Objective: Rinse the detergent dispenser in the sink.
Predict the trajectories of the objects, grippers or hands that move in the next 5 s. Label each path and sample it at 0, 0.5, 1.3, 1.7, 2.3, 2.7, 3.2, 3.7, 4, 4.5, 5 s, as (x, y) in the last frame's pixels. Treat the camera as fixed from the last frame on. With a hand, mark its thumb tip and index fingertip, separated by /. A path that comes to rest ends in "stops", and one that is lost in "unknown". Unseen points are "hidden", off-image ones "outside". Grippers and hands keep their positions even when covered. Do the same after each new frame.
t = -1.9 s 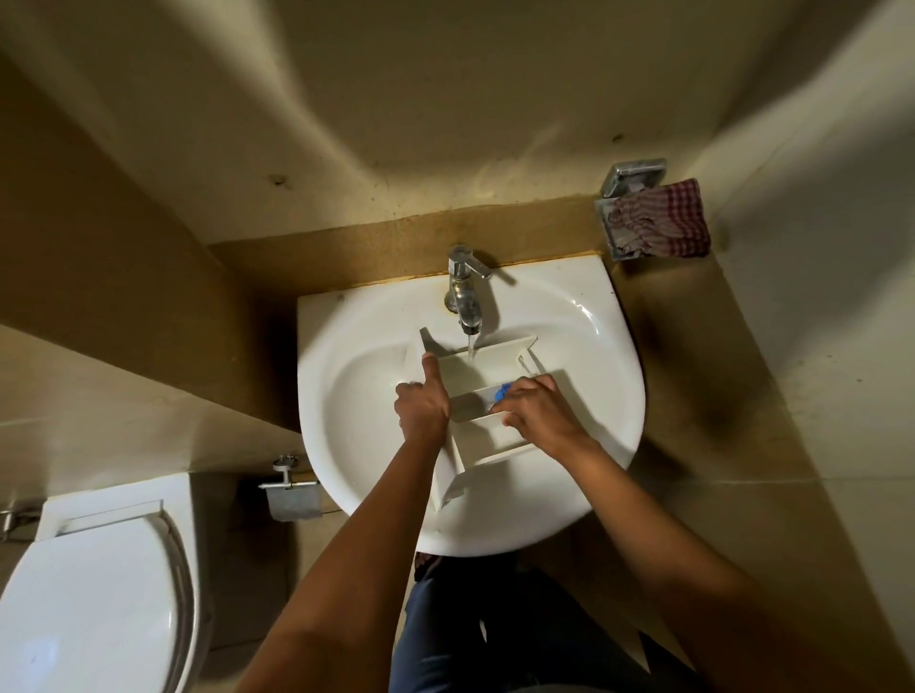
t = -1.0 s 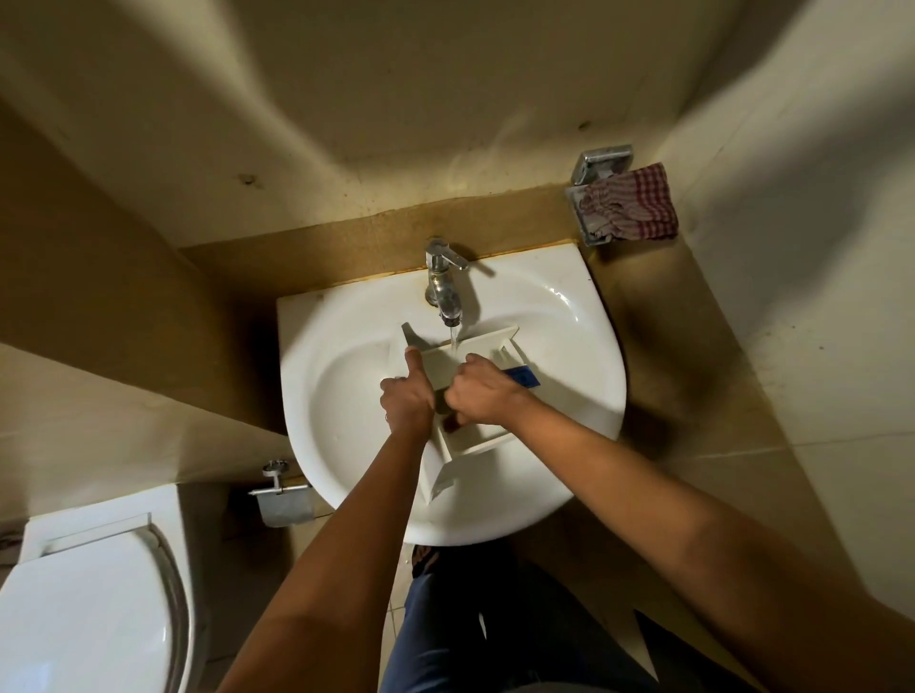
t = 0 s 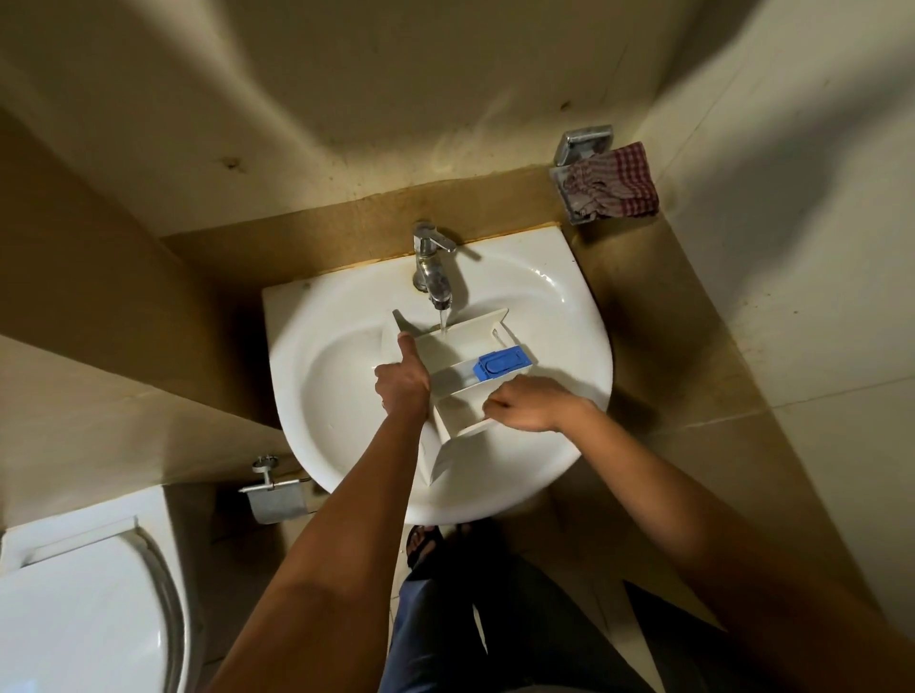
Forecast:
left hand: (401, 331)/(393, 369) (398, 333)/(389, 369) (361, 371)/(399, 377) (357, 380)/(399, 385) (365, 361)/(404, 372) (365, 333)/(398, 369) (408, 331)/(397, 377) (403, 334)/(392, 376) stops
right hand: (490, 404)/(517, 418) (452, 314)/(444, 316) (398, 375)/(381, 346) (398, 417)/(386, 379) (409, 437)/(388, 395) (431, 428)/(431, 444) (442, 315)/(434, 312) (448, 372)/(447, 386) (438, 398)/(439, 403) (448, 380)/(454, 391) (454, 313)/(446, 317)

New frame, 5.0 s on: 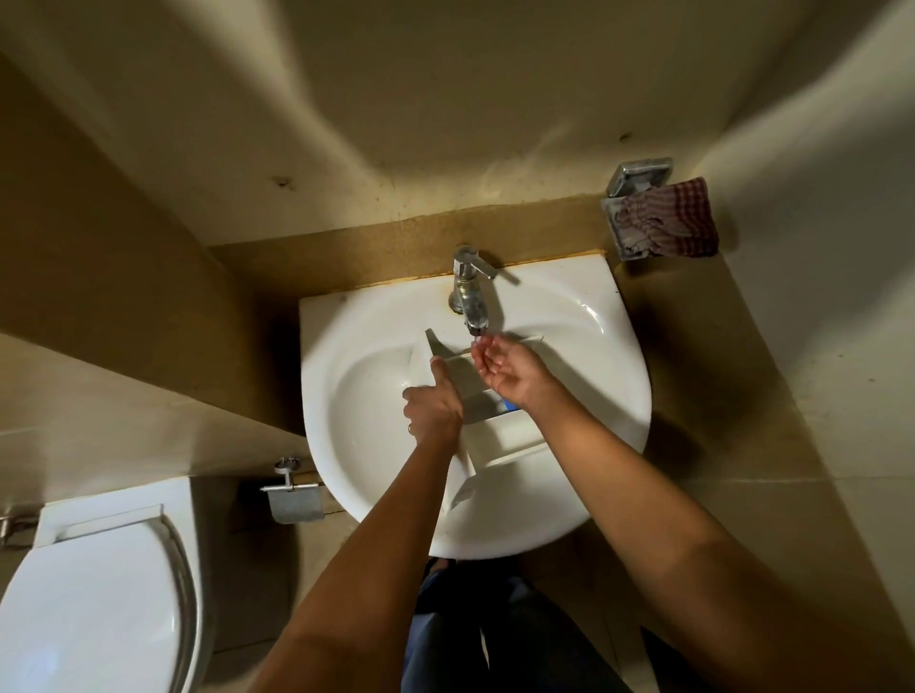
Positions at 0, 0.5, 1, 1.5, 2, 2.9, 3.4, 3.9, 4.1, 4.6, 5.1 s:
right hand: (489, 338)/(480, 343) (473, 344)/(465, 342) (532, 389)/(529, 364) (489, 358)/(476, 364) (470, 336)/(467, 329) (503, 434)/(514, 444) (508, 422)/(515, 444) (471, 325)/(464, 322) (471, 330)/(461, 326) (487, 410)/(482, 375) (471, 417)/(473, 419)

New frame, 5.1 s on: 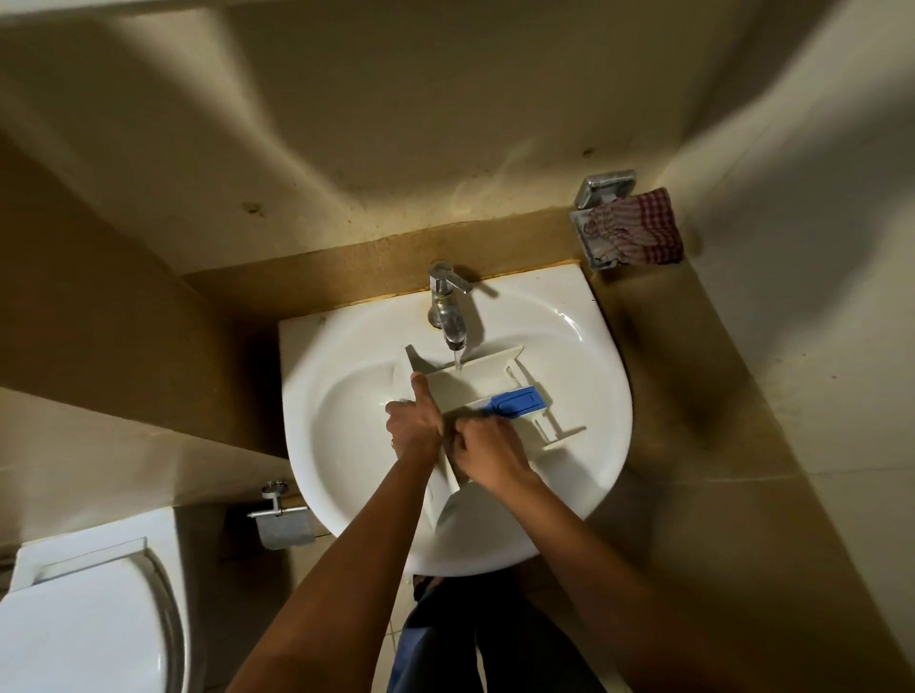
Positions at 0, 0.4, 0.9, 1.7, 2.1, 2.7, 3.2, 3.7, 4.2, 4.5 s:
white detergent dispenser drawer with blue insert: (470, 414) (473, 414) (467, 421) (470, 416) (473, 417) (475, 438) (467, 419) (451, 419) (441, 472) (448, 462)
left hand: (412, 372)/(400, 405) (413, 372)/(401, 406) (413, 373)/(399, 406) (414, 373)/(400, 407) (413, 371)/(403, 407) (398, 396)/(400, 443) (350, 387)/(407, 395) (357, 462)/(392, 416) (370, 453)/(398, 469) (388, 434)/(375, 445)
right hand: (455, 431)/(457, 434) (459, 448)/(451, 449) (455, 351)/(449, 353) (452, 429)/(443, 440) (526, 457)/(525, 451) (530, 417)/(510, 414) (497, 349)/(490, 361) (469, 336)/(462, 338) (456, 387)/(458, 395) (476, 353)/(465, 353)

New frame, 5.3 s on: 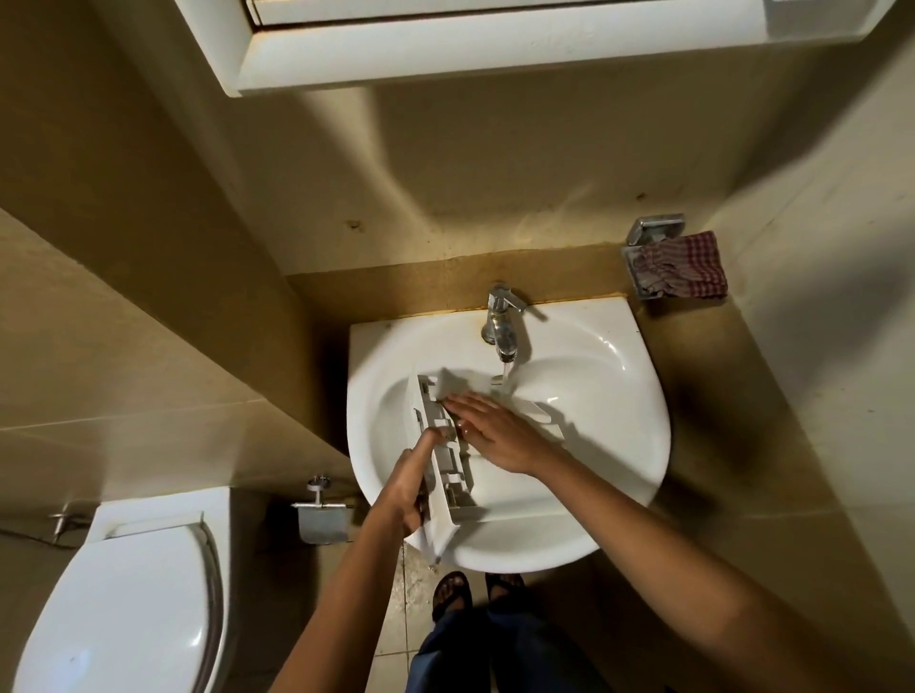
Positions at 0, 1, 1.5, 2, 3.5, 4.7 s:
white detergent dispenser drawer with blue insert: (486, 464) (492, 455) (481, 445) (487, 451) (489, 458) (494, 458)
left hand: (449, 427)/(457, 450) (451, 414)/(467, 448) (435, 408)/(430, 443) (454, 413)/(417, 452) (439, 412)/(439, 433) (454, 411)/(455, 431)
right hand: (459, 423)/(445, 397) (468, 427)/(461, 398) (517, 423)/(523, 395) (511, 368)/(503, 369) (498, 441)/(489, 413) (501, 370)/(496, 364)

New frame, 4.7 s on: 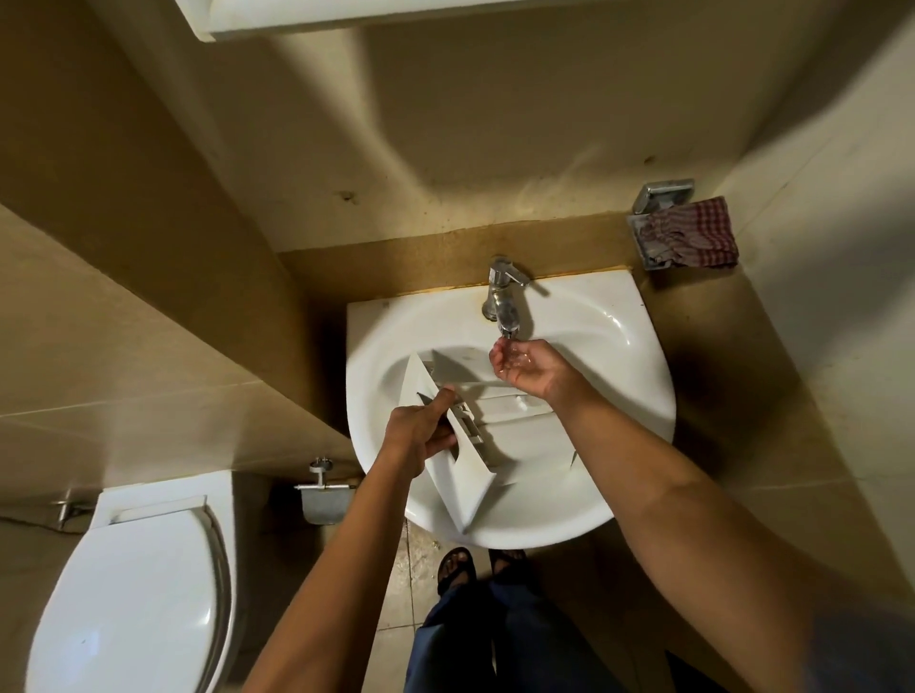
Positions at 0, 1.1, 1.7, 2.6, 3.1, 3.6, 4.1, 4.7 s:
white detergent dispenser drawer with blue insert: (497, 436) (501, 444) (496, 437) (499, 442) (508, 443) (507, 441) (511, 444) (514, 445)
right hand: (502, 347)/(497, 341) (532, 432)/(522, 403) (502, 338)/(495, 335) (468, 388)/(453, 384) (511, 361)/(502, 369) (499, 347)/(498, 336) (488, 394)/(468, 400) (507, 443)/(506, 409)

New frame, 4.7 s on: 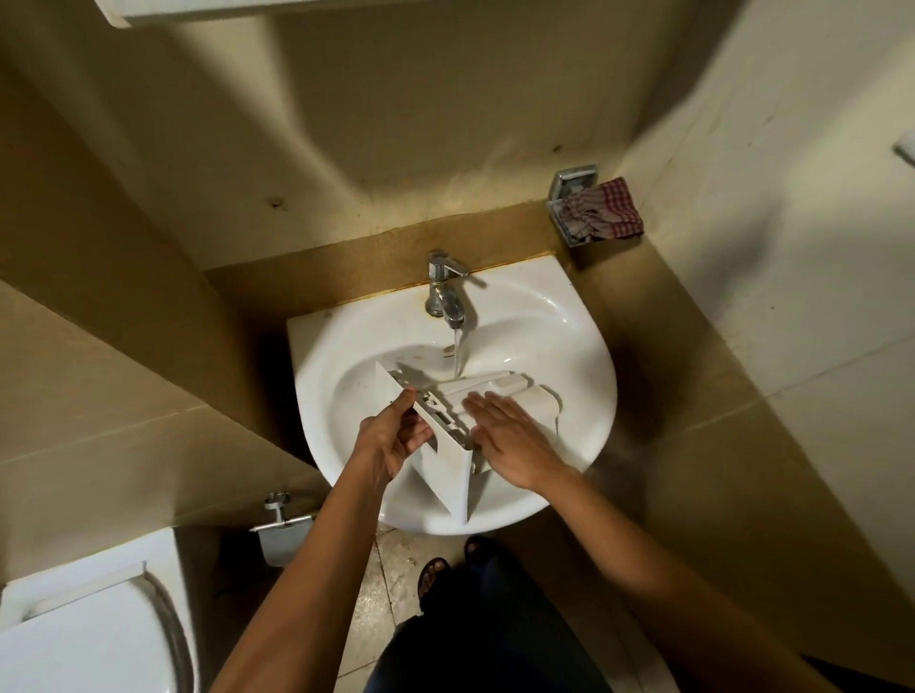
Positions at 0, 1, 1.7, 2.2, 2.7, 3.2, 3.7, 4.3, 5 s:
white detergent dispenser drawer with blue insert: (479, 427) (475, 427) (475, 427) (477, 426) (478, 423) (434, 403) (412, 361) (393, 359) (426, 444)
left hand: (418, 391)/(423, 407) (417, 391)/(424, 409) (418, 389)/(425, 407) (407, 397)/(422, 409) (409, 398)/(419, 409) (336, 381)/(376, 419) (350, 363)/(368, 383) (406, 386)/(362, 372) (400, 413)/(395, 412)
right hand: (472, 426)/(465, 395) (463, 344)/(455, 344) (443, 337)/(442, 332) (419, 422)/(408, 393) (433, 431)/(406, 411) (467, 378)/(442, 345) (473, 344)/(466, 314) (477, 335)/(464, 316) (480, 374)/(476, 367)

